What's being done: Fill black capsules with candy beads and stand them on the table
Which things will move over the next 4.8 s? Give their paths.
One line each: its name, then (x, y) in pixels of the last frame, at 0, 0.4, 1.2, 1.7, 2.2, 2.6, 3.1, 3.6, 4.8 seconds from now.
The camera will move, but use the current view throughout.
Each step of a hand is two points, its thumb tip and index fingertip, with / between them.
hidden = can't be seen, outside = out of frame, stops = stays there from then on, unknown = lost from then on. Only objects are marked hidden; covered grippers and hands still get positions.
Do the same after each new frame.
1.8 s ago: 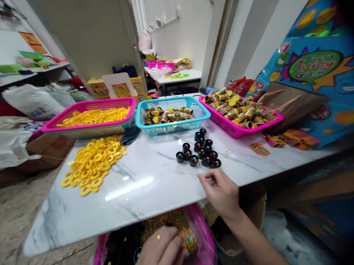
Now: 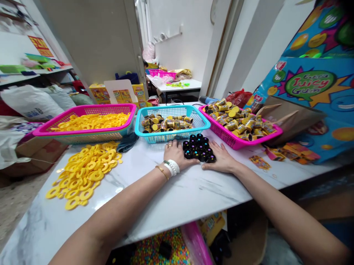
black capsule: (165, 250) (165, 250) outside outside outside outside (193, 166) stops
black capsule: hidden hidden hidden hidden hidden hidden outside outside (203, 185)
left hand: (200, 161)/(183, 145) (197, 159)/(180, 144) outside outside outside outside outside outside outside
right hand: (202, 166)/(205, 140) (201, 166)/(205, 141) outside outside outside outside (192, 173)/(200, 173) outside (200, 198)/(202, 186)

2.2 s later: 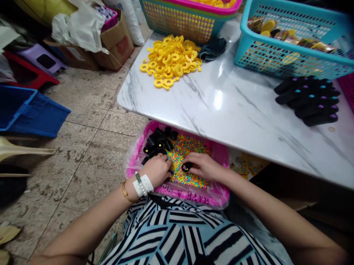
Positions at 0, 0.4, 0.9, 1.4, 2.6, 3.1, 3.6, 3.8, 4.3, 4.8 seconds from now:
black capsule: (187, 166) (204, 164) (284, 108) stops
black capsule: hidden hidden (170, 163) (180, 162) (293, 130) (295, 119) stops
black capsule: hidden hidden hidden hidden hidden hidden (171, 169) (178, 167) (182, 171) (186, 174)
left hand: (170, 175)/(170, 167) (169, 170)/(172, 166) (167, 166)/(174, 162) (183, 165)/(180, 159) (171, 174)/(172, 170) (168, 173)/(169, 169) (174, 177)/(172, 165) (180, 177)/(181, 165) (179, 169)/(177, 156) (165, 164)/(165, 162)
right hand: (190, 169)/(183, 166) (207, 169)/(202, 158) (282, 113)/(288, 120) (191, 166)/(185, 152) (286, 137)/(300, 128) (272, 140)/(272, 143) (180, 176)/(173, 162) (181, 171)/(178, 160) (187, 172)/(177, 167) (188, 176)/(180, 171)

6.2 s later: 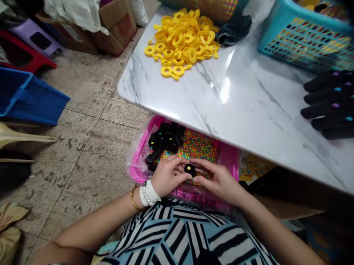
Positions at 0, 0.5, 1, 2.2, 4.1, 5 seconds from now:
black capsule: (190, 169) (181, 177) (187, 171) (305, 137) (314, 127) (314, 127)
black capsule: hidden hidden hidden (190, 165) (345, 155) (324, 140)
left hand: (189, 175)/(191, 167) (162, 171)/(162, 169) (162, 170)/(163, 168) (189, 167)/(197, 163) (177, 148)/(178, 146) (176, 168)/(178, 160)
right hand: (193, 177)/(187, 162) (182, 181)/(176, 180) (192, 173)/(185, 168) (304, 140)/(316, 136) (333, 156)/outside (194, 167)/(192, 153)

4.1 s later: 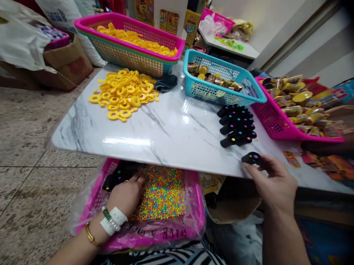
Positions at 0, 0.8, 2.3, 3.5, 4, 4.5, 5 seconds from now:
black capsule: (251, 158) (237, 150) stops
black capsule: hidden (159, 197) hidden (210, 147) stops
black capsule: hidden (132, 208) (147, 205) (148, 205) (150, 211) (222, 157) (220, 149)
black capsule: hidden hidden hidden hidden hidden (137, 200) (154, 215)
left hand: (141, 186)/(143, 182) (139, 213)/(141, 201) (149, 211)/(151, 200) (121, 214)/(123, 206) (121, 206)/(125, 194) (134, 206)/(137, 195) (154, 221)/(152, 208)
right hand: (243, 161)/(252, 153) (161, 202)/(157, 186) unknown

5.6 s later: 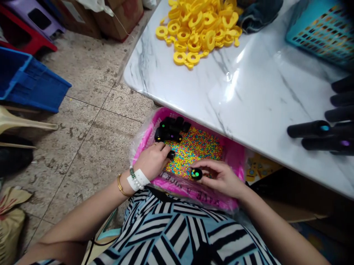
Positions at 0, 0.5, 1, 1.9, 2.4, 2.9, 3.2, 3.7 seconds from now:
cluster of black capsules: (344, 93) (344, 93) (344, 93) (344, 93) (344, 93) (344, 93) (344, 93) outside
black capsule: (343, 130) (343, 130) (343, 130) (343, 130) (343, 130) (343, 130) (343, 130) outside
black capsule: (309, 130) (309, 130) (309, 130) (309, 130) (309, 130) (309, 130) (309, 130) (314, 119)
black capsule: (326, 144) (326, 144) (326, 144) (326, 144) (326, 144) (326, 144) (326, 144) (346, 123)
black capsule: (196, 174) (250, 162) (323, 146) (323, 146) (323, 146) (323, 146) (323, 146) (322, 135)
black capsule: (171, 155) (182, 161) (186, 163) (194, 174) (203, 171) (241, 178) (333, 169) (330, 145)
left hand: (168, 158)/(169, 152) (179, 163)/(184, 156) (184, 167)/(187, 159) (163, 165)/(163, 165) (163, 167)/(160, 161) (171, 164)/(168, 163) (252, 159)/(259, 128) (312, 147)/(326, 101)

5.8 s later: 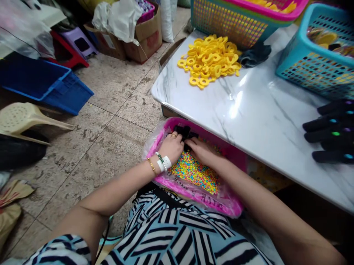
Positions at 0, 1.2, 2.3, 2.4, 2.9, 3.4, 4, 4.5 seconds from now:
black capsule: hidden (201, 168) (199, 177) (201, 171) (190, 174) (212, 166) (207, 167) (206, 168)
left hand: (183, 146)/(181, 147) (179, 172)/(181, 165) stops
right hand: (192, 149)/(184, 144) (202, 171)/(198, 166) (204, 177)/(194, 174) (205, 172)/(197, 169) (195, 175)/(189, 174) (212, 171)/(210, 162) (215, 170)/(206, 163) (213, 171)/(206, 165)

